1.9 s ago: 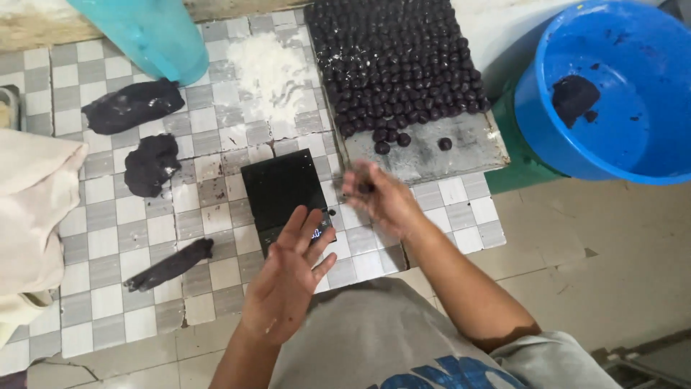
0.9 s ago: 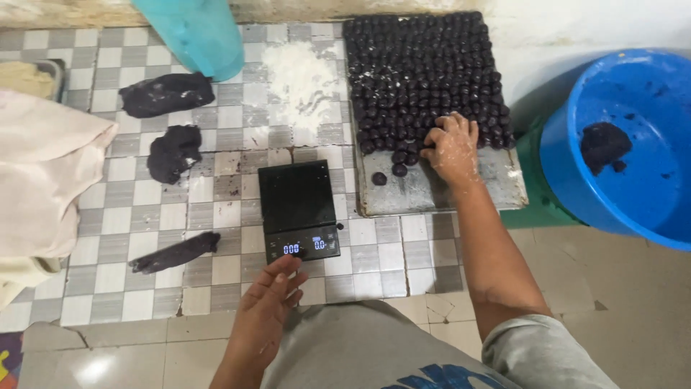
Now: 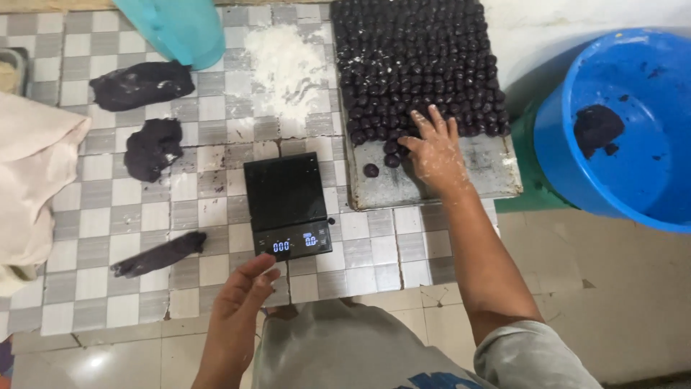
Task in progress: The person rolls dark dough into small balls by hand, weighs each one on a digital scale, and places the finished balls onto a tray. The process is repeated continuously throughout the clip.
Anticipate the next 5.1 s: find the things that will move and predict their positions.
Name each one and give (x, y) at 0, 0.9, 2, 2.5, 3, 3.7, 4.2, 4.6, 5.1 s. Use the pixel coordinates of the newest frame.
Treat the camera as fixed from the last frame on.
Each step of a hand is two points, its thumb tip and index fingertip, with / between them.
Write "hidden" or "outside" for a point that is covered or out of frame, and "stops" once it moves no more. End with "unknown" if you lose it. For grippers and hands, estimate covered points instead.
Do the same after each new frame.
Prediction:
dark dough ball: (392, 160) (392, 160) (392, 160) (392, 161) (391, 162) (396, 174) (381, 186) (368, 195) hidden
dark dough ball: hidden (429, 148) (429, 148) (429, 149) (508, 141) (505, 151) (505, 151) hidden hidden
left hand: (265, 279)/(272, 263) (257, 273)/(258, 253) (371, 240)/(365, 214) (422, 149)/(421, 144) (454, 161)/(447, 149) (421, 181)/(412, 156) (386, 208)/(374, 188) (397, 186)/(382, 171) (391, 177)/(375, 166)
right hand: (420, 151)/(401, 139) (443, 176)/(456, 151) (452, 169)/(452, 152) (437, 154)/(435, 144) (505, 154)/(509, 136) (460, 156)/(457, 132) (387, 162)/(390, 162) (485, 157)/(495, 139) (489, 155)/(491, 130)

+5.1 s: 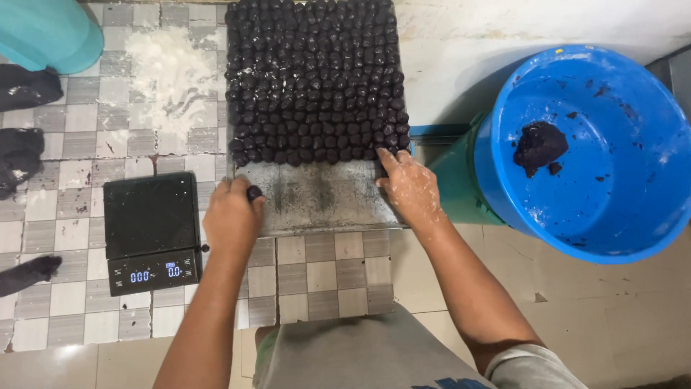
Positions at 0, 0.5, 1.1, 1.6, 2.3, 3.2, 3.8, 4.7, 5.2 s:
thin dark dough log: (22, 277) (22, 277) (22, 277) (22, 277) (22, 277) outside outside outside outside
dark dough ball: (254, 193) (339, 181) (355, 183) hidden hidden hidden hidden hidden hidden
left hand: (266, 202)/(250, 188) (357, 176)/(352, 178) (367, 183)/(345, 170) (351, 190)/(324, 163) (25, 226)/outside outside (38, 297)/(31, 264) (16, 306)/(7, 281) (22, 297)/(7, 271)
right hand: (380, 181)/(385, 153) (381, 185)/(384, 152) (370, 171)/(372, 155) (372, 178)/(371, 147) (163, 261)/(186, 201) outside outside (32, 263)/(27, 232) (10, 287)/(9, 278)

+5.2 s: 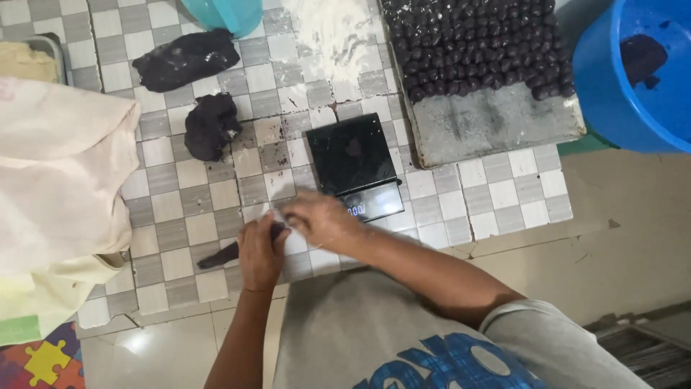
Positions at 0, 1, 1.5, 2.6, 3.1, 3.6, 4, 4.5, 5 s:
thin dark dough log: (244, 247) (248, 249) (286, 221) (283, 223) (281, 229) (284, 225) (291, 220) (279, 229) (278, 229)
left hand: (286, 234)/(270, 213) (287, 220)/(288, 219) (296, 228)/(296, 210) (298, 234)/(294, 232) (279, 227)/(278, 228) (291, 238)/(280, 213) (307, 234)/(308, 233) (276, 236)/(277, 233) (282, 240)/(262, 211)
right hand: (292, 221)/(286, 214) (361, 161)/(348, 149) (294, 224)/(290, 209) (299, 241)/(297, 219) (313, 219)/(309, 207) (370, 156)/(363, 142) (305, 246)/(299, 224) (323, 216)/(319, 204) (341, 189)/(341, 173)

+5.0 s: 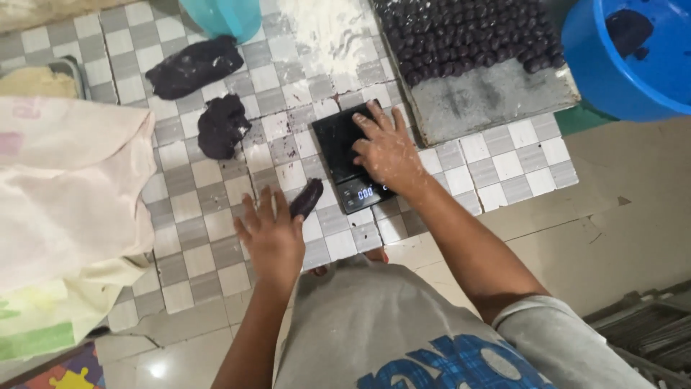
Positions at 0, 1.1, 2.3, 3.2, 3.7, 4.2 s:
thin dark dough log: (295, 210) (302, 206) (302, 206) (288, 216) (294, 215) (287, 226)
small dark dough piece: (358, 152) (371, 199) (476, 92) stops
left hand: (299, 221)/(278, 194) (296, 173)/(364, 141) (306, 188)/(348, 164) (324, 195)/(308, 186) (313, 206)/(302, 202) (312, 210)/(307, 202)
right hand: (351, 168)/(349, 152) (411, 142)/(385, 116) (317, 155)/(312, 198) (393, 128)/(407, 96) (317, 200)/(312, 190) (325, 191)/(322, 168)

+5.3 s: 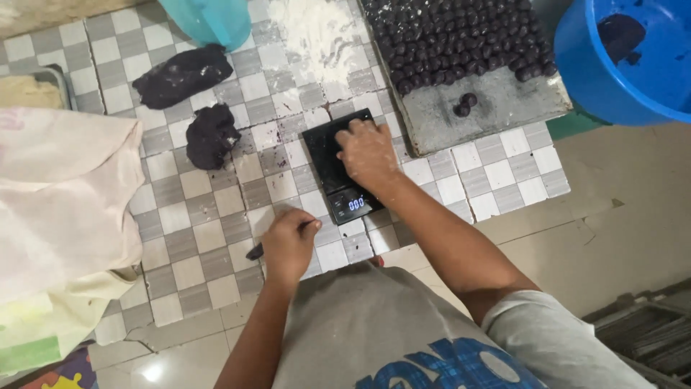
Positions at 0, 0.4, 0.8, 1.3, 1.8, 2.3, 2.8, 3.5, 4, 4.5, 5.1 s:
thin dark dough log: (281, 238) (287, 215) (297, 228) (291, 233) (296, 232) (295, 232) (287, 235) (295, 232) (285, 234) (286, 236) (297, 231)
small dark dough piece: hidden (354, 133) (354, 133) (354, 133) (354, 133) (354, 133) (354, 133) (380, 97) hidden hidden hidden
left hand: (317, 220)/(312, 219) (282, 208)/(298, 212) (303, 222)/(293, 207) (322, 225)/(316, 220) (290, 214)/(309, 215) (290, 240)/(285, 227) (272, 254)/(266, 241) (254, 256)/(254, 249) (272, 249)/(262, 245) (264, 249)/(258, 251) (299, 254)/(288, 257)
right hand: (339, 152)/(338, 132) (288, 217)/(277, 195) (324, 159)/(322, 130) (344, 176)/(343, 162) (306, 219)/(298, 201) (335, 176)/(337, 156) (303, 214)/(297, 200) (383, 96)/(377, 74) (288, 231)/(278, 220) (302, 220)/(301, 232) (326, 204)/(311, 197)

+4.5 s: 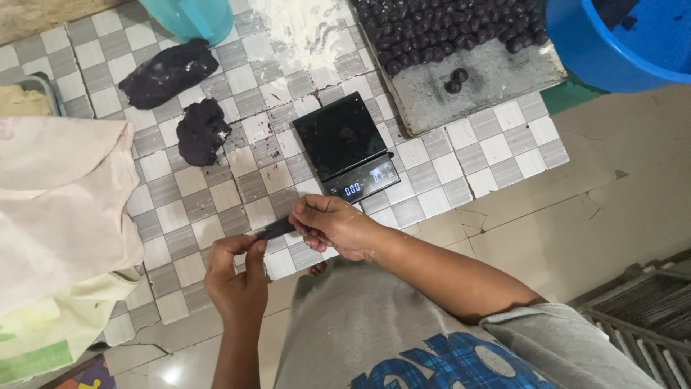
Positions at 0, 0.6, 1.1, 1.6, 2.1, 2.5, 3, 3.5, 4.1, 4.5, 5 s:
thin dark dough log: (281, 227) (292, 221) (292, 221) (292, 221) (293, 222) (291, 221) (291, 221) (291, 221) (291, 221) (295, 220) (287, 257)
small dark dough piece: (347, 134) (347, 134) (347, 134) (383, 129) hidden hidden hidden hidden hidden hidden hidden
left hand: (258, 241)/(253, 243) (295, 244)/(284, 247) (300, 222)/(290, 212) (322, 174)/(305, 149) (262, 242)/(256, 236) (229, 239)/(235, 229) (314, 235)/(282, 189) (331, 155)/(321, 148) (264, 190)/(263, 190) (288, 242)/(266, 225) (266, 289)/(314, 254)
right hand: (295, 208)/(295, 222) (318, 191)/(303, 185) (305, 222)/(293, 184) (374, 132)/(372, 121) (387, 147)/(378, 140) (283, 220)/(274, 221) (306, 214)/(294, 221) (361, 133)/(356, 118) (374, 121)/(358, 105) (474, 121)/(441, 135) outside/(276, 315)

